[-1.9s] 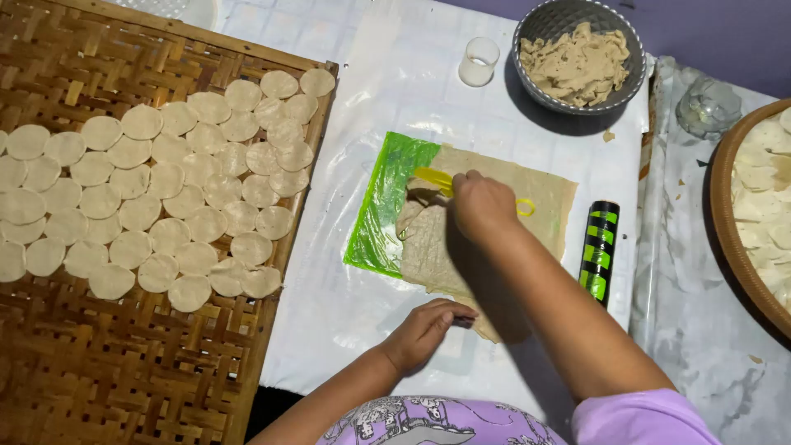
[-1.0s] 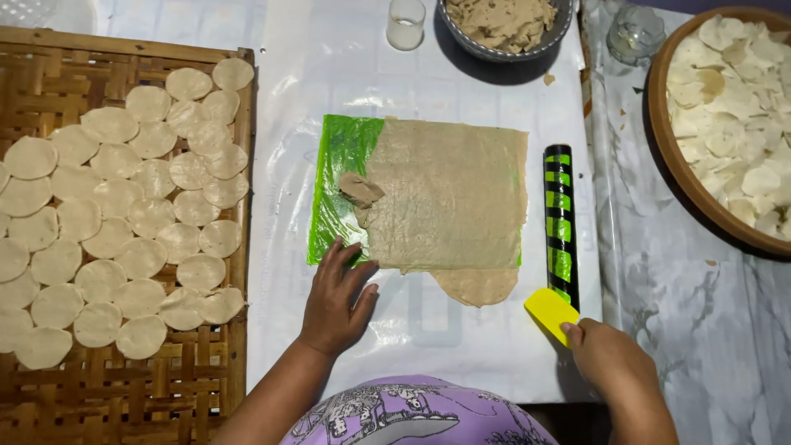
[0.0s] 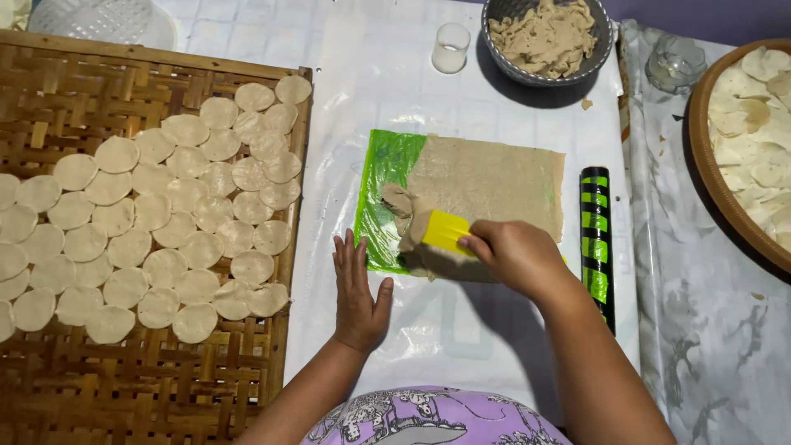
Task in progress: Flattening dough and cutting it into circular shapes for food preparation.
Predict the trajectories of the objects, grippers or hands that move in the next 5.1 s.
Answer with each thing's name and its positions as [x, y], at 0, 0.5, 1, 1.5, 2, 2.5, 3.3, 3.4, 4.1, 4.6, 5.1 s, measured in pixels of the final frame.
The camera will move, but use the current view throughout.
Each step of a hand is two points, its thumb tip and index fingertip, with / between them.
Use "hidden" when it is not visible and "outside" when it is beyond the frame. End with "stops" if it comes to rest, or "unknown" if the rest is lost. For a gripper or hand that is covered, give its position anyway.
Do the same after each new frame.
yellow plastic spatula: [457, 236] [428, 219] [581, 250] [572, 175] [567, 195] [570, 260] [572, 201] [575, 188] [567, 178] [574, 200] [575, 214]
right hand: [462, 240]/[478, 246] [438, 241]/[426, 212] [574, 268]/[586, 269] [569, 188]/[579, 191] [567, 209]/[574, 211] [570, 278]/[578, 281] [580, 227]/[575, 200] [581, 216]/[578, 186] [566, 195]/[570, 190] [573, 215]/[582, 206] [569, 234]/[577, 225]

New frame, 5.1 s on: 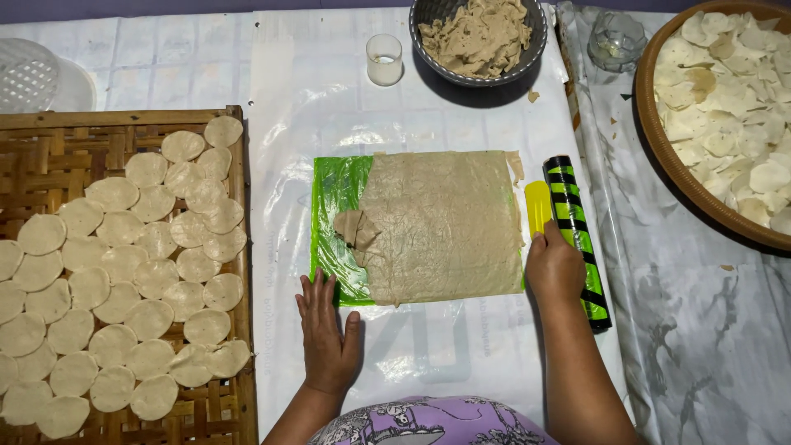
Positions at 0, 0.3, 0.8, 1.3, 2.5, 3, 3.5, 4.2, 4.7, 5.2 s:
yellow plastic spatula: [539, 214] [530, 223] [531, 221] [554, 244] [389, 231] [391, 236] [602, 234] [638, 230] [650, 237] [650, 237]
green and black striped rolling pin: [577, 242] [577, 242] [577, 242] [577, 242] [577, 242] [577, 242] [577, 242] [577, 242] [574, 247] [557, 231]
left hand: [355, 310]/[331, 276] [355, 309]/[331, 276] [355, 310]/[331, 276] [355, 312]/[330, 277] [356, 312]/[331, 278] [354, 311]/[330, 277] [352, 313]/[328, 278] [353, 311]/[326, 278] [284, 310]/[268, 265] [269, 305]/[243, 267]
right hand: [536, 236]/[543, 225] [529, 243]/[537, 230] [533, 244]/[538, 224] [550, 259]/[565, 255] [403, 250]/[397, 226] [411, 259]/[398, 230] [585, 254]/[616, 233] [637, 254]/[678, 235] [547, 271]/[584, 245] [554, 271]/[584, 250]

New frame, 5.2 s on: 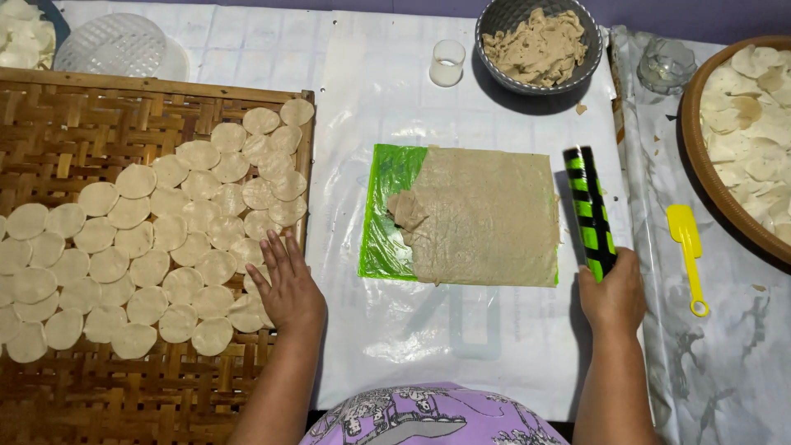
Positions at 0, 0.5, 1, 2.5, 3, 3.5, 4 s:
green and black striped rolling pin: [595, 225] [434, 208] [421, 205] [418, 216] [410, 250] [417, 259] [417, 183]
left hand: [303, 271]/[284, 232] [378, 181]/[372, 146] [379, 173]/[369, 144] [382, 176]/[361, 143] [372, 249]/[358, 216] [338, 273]/[358, 235] [377, 165]/[368, 136]
right hand: [581, 270]/[614, 252] [457, 228]/[445, 195] [432, 201]/[444, 178] [435, 186]/[442, 162] [430, 255]/[437, 219] [456, 279]/[452, 249] [436, 178]/[454, 151]

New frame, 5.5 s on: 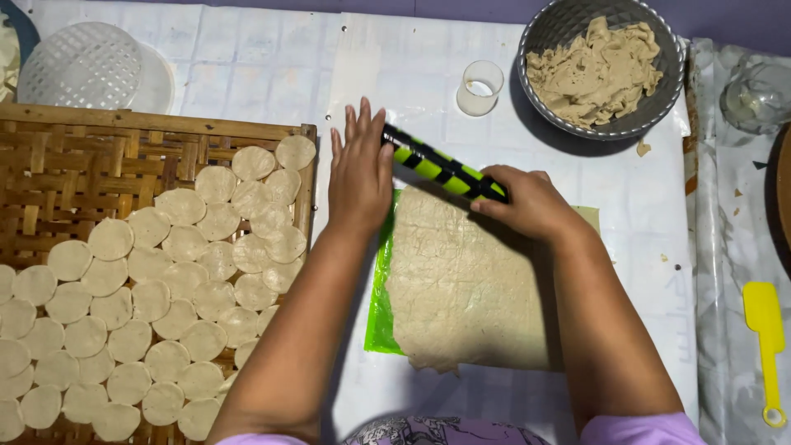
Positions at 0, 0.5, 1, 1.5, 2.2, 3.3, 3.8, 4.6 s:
green and black striped rolling pin: [455, 177] [448, 227] [445, 206] [447, 189] [449, 261] [455, 337] [458, 399] [667, 329]
left hand: [388, 144]/[381, 107] [402, 204]/[388, 173] [397, 160]/[380, 126] [391, 128]/[370, 102] [380, 195]/[357, 157] [405, 302]/[390, 260] [406, 397]/[391, 351] [445, 441]/[446, 410]
right hand: [473, 211]/[476, 182] [452, 218]/[471, 180] [445, 182]/[460, 144] [447, 152]/[466, 152] [466, 276]/[476, 246] [474, 312]/[483, 274] [490, 425]/[490, 387] [767, 358]/outside

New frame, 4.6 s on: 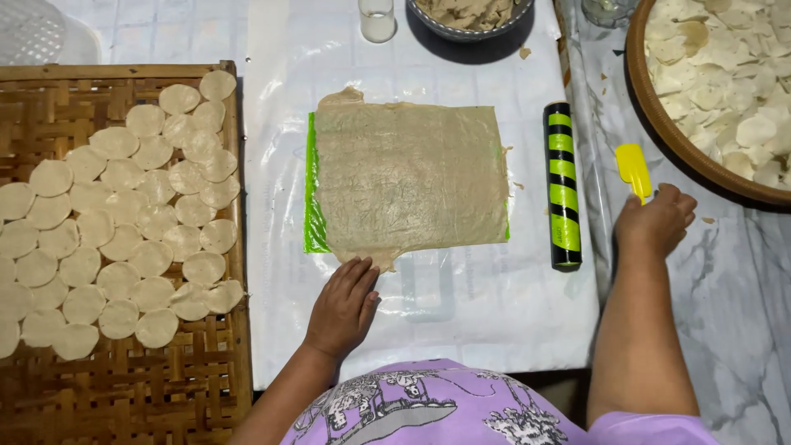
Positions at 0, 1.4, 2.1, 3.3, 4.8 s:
yellow plastic spatula: [638, 179] [390, 237] [415, 261] [366, 194] [447, 86]
left hand: [375, 291]/[374, 267] [376, 283]/[371, 260] [346, 269]/[344, 252] [314, 260]/[310, 243] [315, 259]/[308, 238]
right hand: [641, 193]/[664, 186] [399, 242]/[404, 240] [425, 266]/[436, 267] [389, 213]/[377, 186] [467, 88]/[457, 87]

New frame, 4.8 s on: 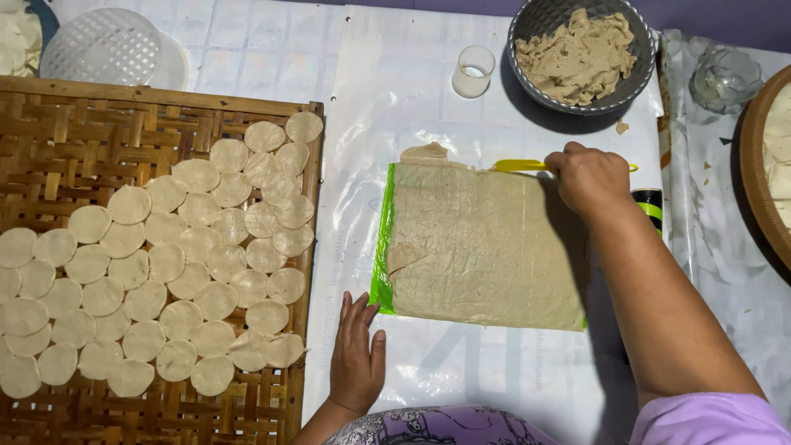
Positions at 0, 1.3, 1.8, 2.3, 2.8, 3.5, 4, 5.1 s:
yellow plastic spatula: [539, 166] [442, 140] [416, 235] [431, 274] [483, 275] [739, 333] stops
green and black striped rolling pin: [649, 213] [649, 213] [649, 213] [649, 213] [649, 213] [649, 213] [547, 367] [440, 207]
left hand: [379, 330]/[374, 304] [379, 330]/[375, 305] [379, 327]/[373, 304] [375, 331]/[366, 302] [402, 329]/[384, 293] [390, 333]/[366, 298] [347, 266]/[333, 236] [385, 174]/[371, 146]
right hand: [559, 169]/[547, 165] [444, 142]/[456, 149] [439, 253]/[425, 228] [463, 315]/[443, 279] [504, 314]/[487, 283] [662, 307]/[677, 302] [511, 302]/[511, 260] [433, 192]/[448, 161]

